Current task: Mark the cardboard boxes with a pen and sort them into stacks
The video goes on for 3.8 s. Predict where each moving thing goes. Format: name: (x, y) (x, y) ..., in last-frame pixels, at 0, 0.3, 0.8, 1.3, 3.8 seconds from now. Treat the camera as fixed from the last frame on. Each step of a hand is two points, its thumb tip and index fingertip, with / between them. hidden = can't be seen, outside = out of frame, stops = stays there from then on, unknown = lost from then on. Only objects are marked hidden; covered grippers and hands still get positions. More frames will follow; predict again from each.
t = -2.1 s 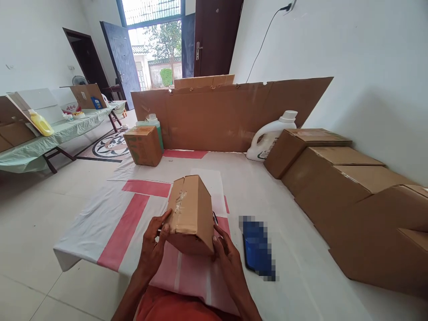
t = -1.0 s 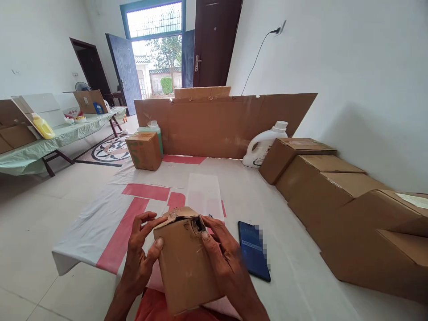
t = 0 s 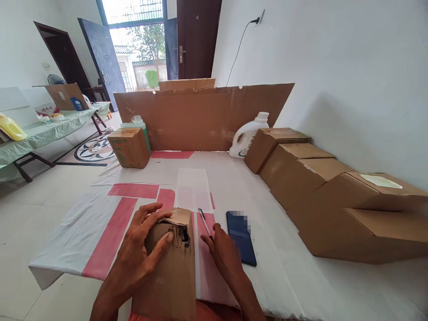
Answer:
clear pen with black cap: (205, 224) (216, 221) (249, 251) (255, 234) (207, 222)
black smartphone: (241, 237) (241, 237) (241, 237) (241, 237) (235, 243)
right hand: (207, 231)/(208, 232) (211, 228)/(214, 238) (200, 230)/(195, 230) (214, 227)/(214, 236) (251, 247)/(219, 248)

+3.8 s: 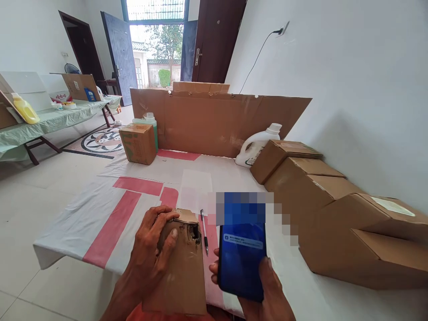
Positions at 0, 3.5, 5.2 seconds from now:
cardboard box with torn corner: (178, 266) (135, 168) (131, 155)
flat cardboard box with printed text: (388, 261) hidden (389, 233)
black smartphone: (241, 247) hidden (238, 239)
left hand: (174, 228)/(181, 217) (125, 176)/(120, 174) unknown
right hand: (259, 253)/(224, 250) (144, 187)/(148, 172) (340, 260)/(339, 253)

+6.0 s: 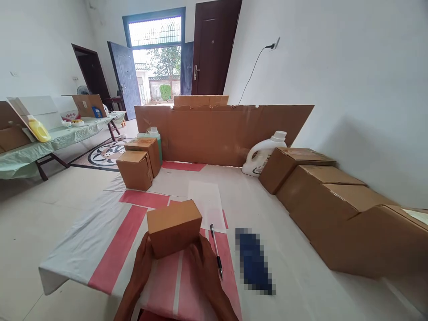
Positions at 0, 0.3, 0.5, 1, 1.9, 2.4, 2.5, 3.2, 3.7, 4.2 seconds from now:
flat cardboard box with printed text: (174, 227) (169, 237) (168, 232) (175, 233) (185, 283) (169, 295) (170, 295) (188, 297) (195, 308) (197, 305)
clear pen with black cap: (216, 251) (216, 251) (216, 251) (216, 251) (216, 251) (216, 251) (216, 251) (242, 236) (224, 272) (232, 268)
left hand: (151, 235)/(157, 232) (151, 240)/(147, 227) (148, 240)/(140, 224) (144, 237)/(150, 232) (172, 249)/(161, 226) (162, 257)/(153, 238) (164, 257)/(156, 237) (173, 268)/(159, 232) (189, 278)/(177, 234) (189, 284)/(174, 235)
right hand: (195, 242)/(193, 232) (197, 238)/(191, 236) (196, 244)/(192, 232) (183, 245)/(195, 224) (193, 244)/(206, 222) (171, 261)/(180, 250) (173, 260)/(182, 248) (224, 239)/(229, 251) (194, 260)/(190, 259) (206, 263)/(206, 277)

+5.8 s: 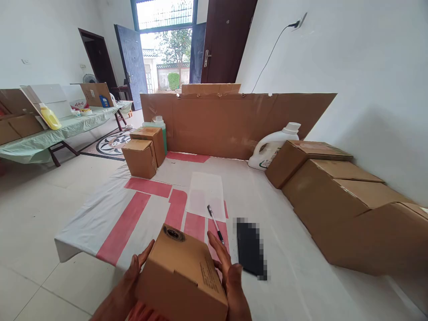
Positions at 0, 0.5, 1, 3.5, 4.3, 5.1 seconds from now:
flat cardboard box with printed text: (182, 272) (177, 236) (152, 216) (133, 168) stops
taped cardboard box with white label: (381, 239) (381, 239) (381, 239) (391, 212) (190, 199) (194, 213)
left hand: (133, 250)/(156, 243) (154, 246)/(155, 234) (141, 231)/(141, 226) (306, 218)/(287, 193) (171, 216)/(174, 204) (184, 233)/(176, 208)
right hand: (233, 263)/(209, 236) (208, 260)/(208, 228) (170, 237)/(172, 223) (319, 236)/(307, 229) (196, 225)/(195, 215) (217, 236)/(210, 219)

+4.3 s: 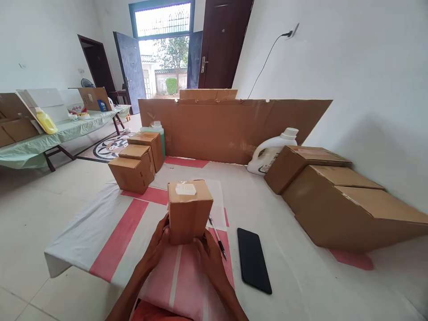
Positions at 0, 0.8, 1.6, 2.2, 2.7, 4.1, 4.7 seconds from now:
taped cardboard box with white label: (189, 210) (194, 229) (188, 277) (189, 279) (193, 287) (183, 284) (180, 283)
clear pen with black cap: (217, 237) (217, 237) (217, 237) (217, 237) (214, 223) (234, 241) (242, 216)
left hand: (169, 227)/(172, 213) (183, 247)/(175, 219) (171, 218)/(187, 220) (179, 230)/(181, 220) (188, 238)/(186, 220) (191, 253)/(186, 222) (185, 249)/(181, 219)
right hand: (196, 236)/(195, 224) (218, 251)/(210, 230) (199, 241)/(196, 222) (184, 230)/(189, 218) (210, 228)/(209, 228) (209, 232)/(205, 242) (222, 213)/(222, 221)

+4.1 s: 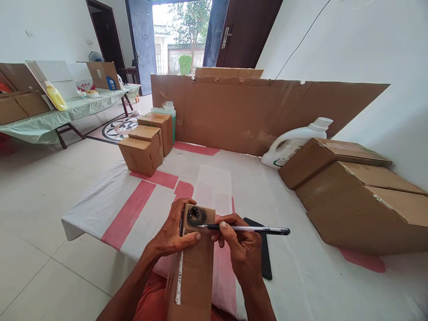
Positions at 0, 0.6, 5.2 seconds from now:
taped cardboard box with white label: (193, 263) (189, 262) (166, 237)
clear pen with black cap: (246, 229) (255, 205) (217, 231)
left hand: (199, 235)/(196, 206) (194, 231)/(190, 203) (132, 241)/(161, 231)
right hand: (220, 218)/(215, 227) (234, 200)/(233, 209) (183, 278)/(186, 234)

